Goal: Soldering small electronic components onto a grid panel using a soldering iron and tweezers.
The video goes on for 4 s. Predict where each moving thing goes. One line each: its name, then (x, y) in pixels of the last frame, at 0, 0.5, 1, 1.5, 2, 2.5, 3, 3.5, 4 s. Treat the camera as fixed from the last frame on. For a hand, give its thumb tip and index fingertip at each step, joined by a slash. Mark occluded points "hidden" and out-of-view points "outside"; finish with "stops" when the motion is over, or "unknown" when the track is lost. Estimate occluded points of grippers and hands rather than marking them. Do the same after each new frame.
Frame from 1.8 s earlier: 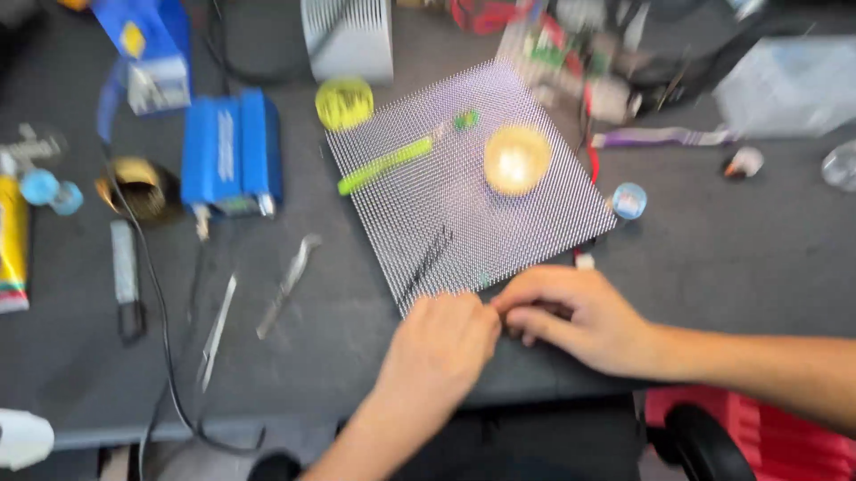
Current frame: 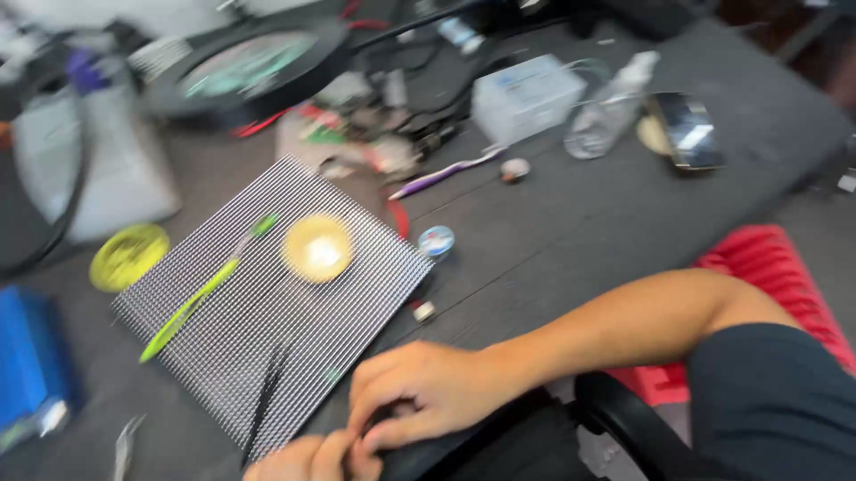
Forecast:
black tweezers: (265, 398) (265, 398) (265, 398) (267, 408) (259, 446) outside outside outside outside
right hand: (373, 447)/(349, 439) (406, 354)/(411, 369) (361, 414)/(362, 410) (349, 390)/(351, 380) (319, 390)/(326, 382) (315, 403)/(315, 394) (309, 412)/(305, 400) stops

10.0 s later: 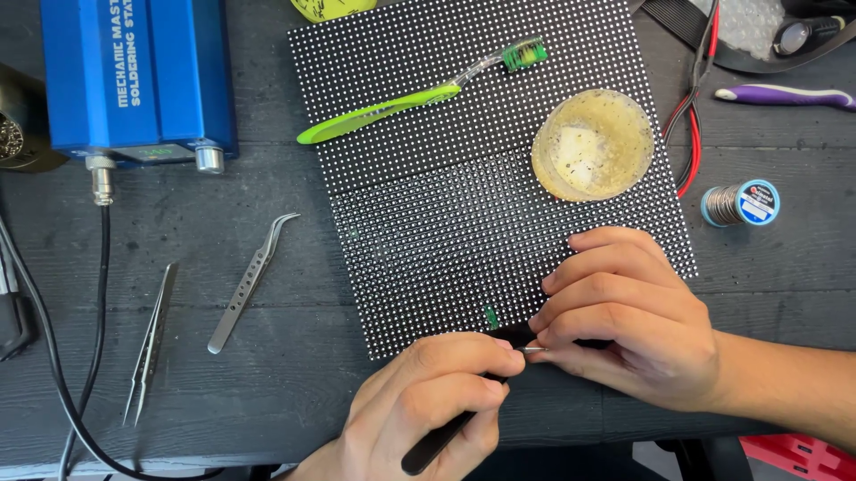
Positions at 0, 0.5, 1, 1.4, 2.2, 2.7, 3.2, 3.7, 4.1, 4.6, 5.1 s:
black tweezers: (468, 412) (470, 412) (470, 416) (475, 418) (477, 431) stops
left hand: (497, 395)/(495, 389) (497, 399)/(496, 391) (498, 405)/(496, 392) (500, 405)/(499, 395) (502, 417)/(504, 405) (501, 418)/(503, 408) (498, 413)/(498, 409) (500, 417)/(503, 407) (503, 422)/(507, 409) (502, 413)/(505, 404) (501, 411)/(504, 403)

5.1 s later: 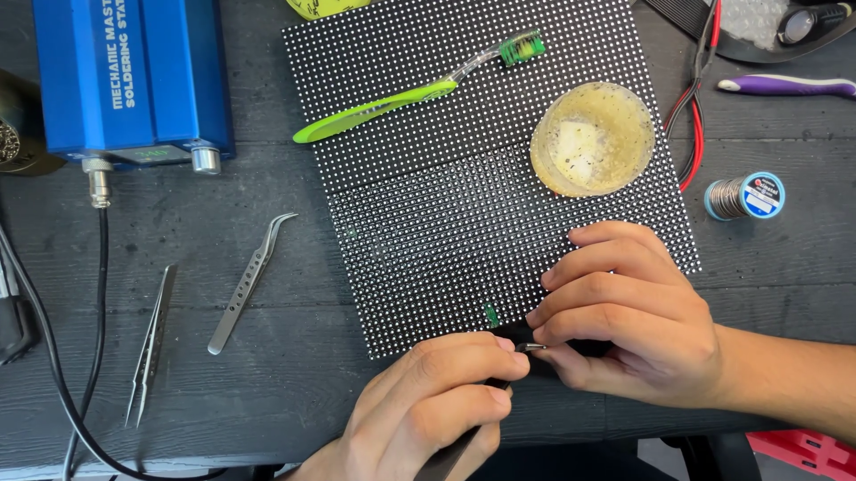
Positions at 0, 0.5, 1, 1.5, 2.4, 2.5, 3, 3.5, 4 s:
left hand: (497, 408)/(499, 400) (496, 409)/(495, 399) (502, 412)/(499, 398) (492, 398)/(490, 396) stops

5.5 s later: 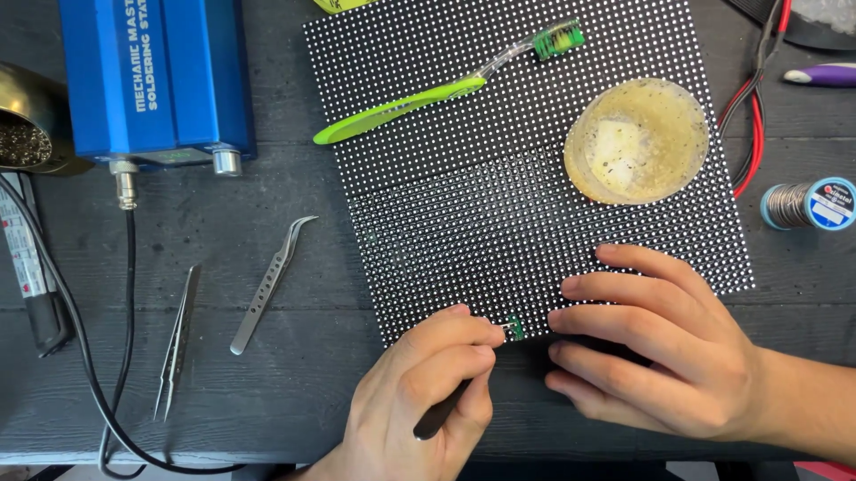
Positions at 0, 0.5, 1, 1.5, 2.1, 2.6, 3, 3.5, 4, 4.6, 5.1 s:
black tweezers: (461, 385) (459, 387) (455, 405) (489, 442) outside outside stops
left hand: (484, 380)/(482, 353) (484, 381)/(481, 357) (484, 399)/(482, 377) (517, 434)/(517, 419) (532, 465)/(542, 447) (532, 478)/(535, 455) (536, 480)/(541, 456) (532, 479)/(539, 453) (530, 471)/(535, 457) stops
right hand: (548, 384)/(558, 353) (548, 385)/(556, 352) (554, 383)/(555, 345) (572, 372)/(568, 350) (579, 372)/(584, 367) (579, 383)/(585, 373) (579, 380)/(584, 375) (579, 384)/(579, 376) stops

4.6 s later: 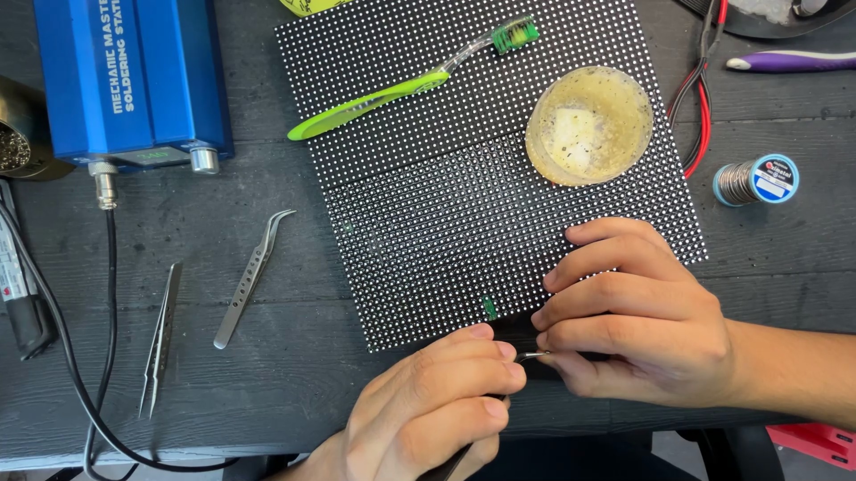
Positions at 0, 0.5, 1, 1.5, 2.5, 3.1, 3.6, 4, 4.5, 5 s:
left hand: (496, 423)/(492, 411) (496, 423)/(496, 410) (494, 427)/(496, 407) (493, 433)/(494, 410) (500, 434)/(495, 407) (495, 431)/(496, 410) (493, 436)/(492, 411) (494, 430)/(495, 407) (489, 442)/(491, 409) (489, 430)/(491, 409)
right hand: (545, 348)/(547, 342) (544, 353)/(542, 343) (539, 347)/(542, 342) (539, 348)/(543, 344) (539, 352)/(546, 344) (535, 349)/(535, 341) (537, 352)/(539, 346) (535, 355)/(540, 345) stops

